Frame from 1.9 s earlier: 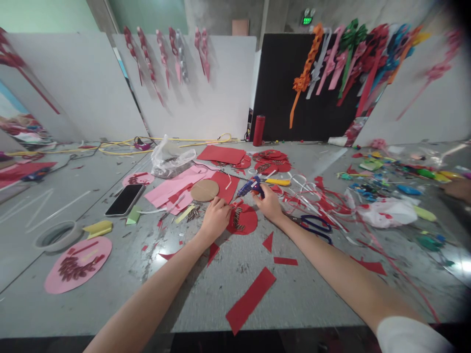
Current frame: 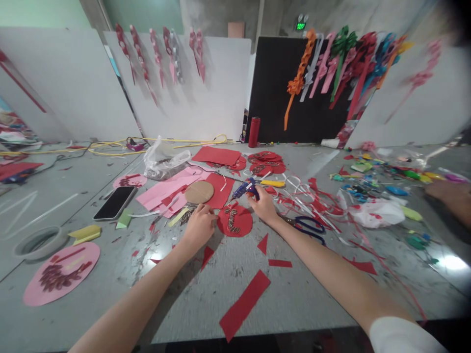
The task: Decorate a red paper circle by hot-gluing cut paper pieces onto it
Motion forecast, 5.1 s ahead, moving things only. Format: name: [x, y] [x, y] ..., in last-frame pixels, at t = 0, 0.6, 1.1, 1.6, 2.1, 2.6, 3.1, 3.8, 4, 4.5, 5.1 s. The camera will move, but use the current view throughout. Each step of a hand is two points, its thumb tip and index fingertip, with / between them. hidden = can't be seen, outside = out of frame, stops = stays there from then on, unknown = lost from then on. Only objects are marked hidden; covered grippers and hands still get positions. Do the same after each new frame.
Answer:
left hand: [208, 222]/[219, 222] [209, 225]/[219, 231] [209, 224]/[222, 228] [210, 222]/[222, 226] [211, 222]/[223, 226] [212, 222]/[223, 226] [212, 222]/[223, 226] [211, 222]/[223, 225] [211, 221]/[223, 226] [212, 221]/[222, 222] [192, 210]/[191, 211]

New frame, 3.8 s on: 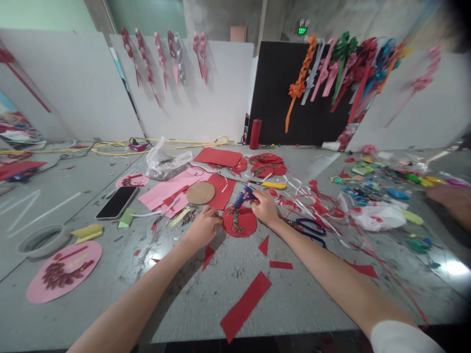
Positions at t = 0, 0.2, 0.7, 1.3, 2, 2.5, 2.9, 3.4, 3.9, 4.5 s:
left hand: [213, 222]/[224, 226] [213, 222]/[224, 227] [213, 222]/[224, 223] [194, 211]/[192, 211] [210, 209]/[212, 212] [223, 213]/[228, 213] [228, 213]/[229, 216] [229, 217]/[231, 218] [229, 217]/[230, 220] [224, 220]/[231, 217]

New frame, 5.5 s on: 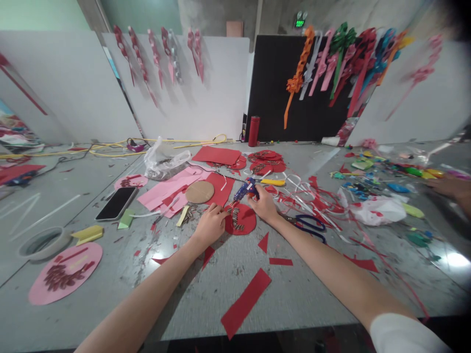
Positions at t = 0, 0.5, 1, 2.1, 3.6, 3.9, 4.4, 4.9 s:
blue hot glue gun: [246, 188] [246, 188] [243, 192] [241, 196] [243, 193] [248, 188] stops
left hand: [222, 218]/[231, 216] [219, 216]/[229, 215] [214, 219]/[225, 221] [214, 221]/[224, 223] [215, 221]/[225, 222] [211, 215]/[220, 215] [192, 209]/[192, 209] [193, 207]/[192, 209]

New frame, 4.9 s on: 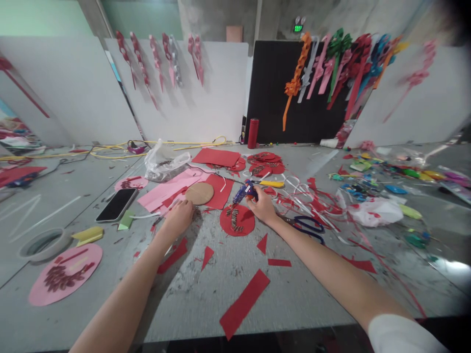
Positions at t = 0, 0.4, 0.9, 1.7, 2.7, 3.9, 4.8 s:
left hand: [193, 209]/[192, 210] [195, 208]/[197, 209] [187, 214]/[196, 209] [225, 213]/[227, 215] [228, 215]/[230, 219] [220, 222]/[230, 221] [219, 222]/[231, 220]

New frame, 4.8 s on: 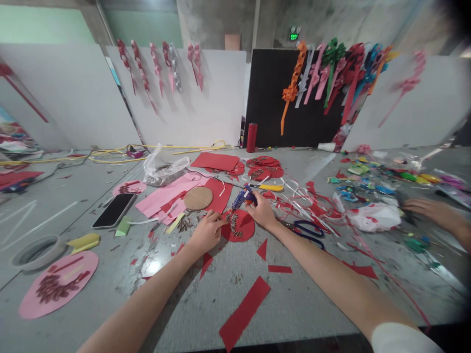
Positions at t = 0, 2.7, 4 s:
white tissue: hidden [376, 206] [275, 342]
left hand: [217, 227]/[230, 226] [208, 218]/[215, 218] [270, 349]/[261, 303]
right hand: [246, 203]/[247, 197] [377, 206]/[379, 211] [275, 289]/[285, 292]

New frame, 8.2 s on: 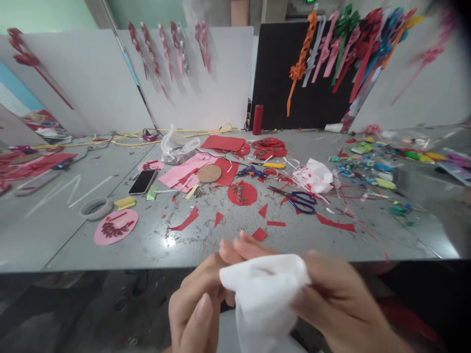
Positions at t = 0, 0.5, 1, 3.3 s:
white tissue: [263, 294] hidden hidden [287, 235]
left hand: [225, 284]/[241, 304] [206, 295]/[247, 312] [209, 275]/[240, 291] [212, 257]/[235, 273]

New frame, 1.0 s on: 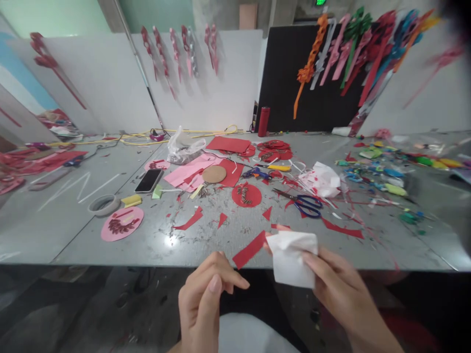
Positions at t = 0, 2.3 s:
left hand: [217, 275]/[247, 294] [219, 258]/[242, 276]

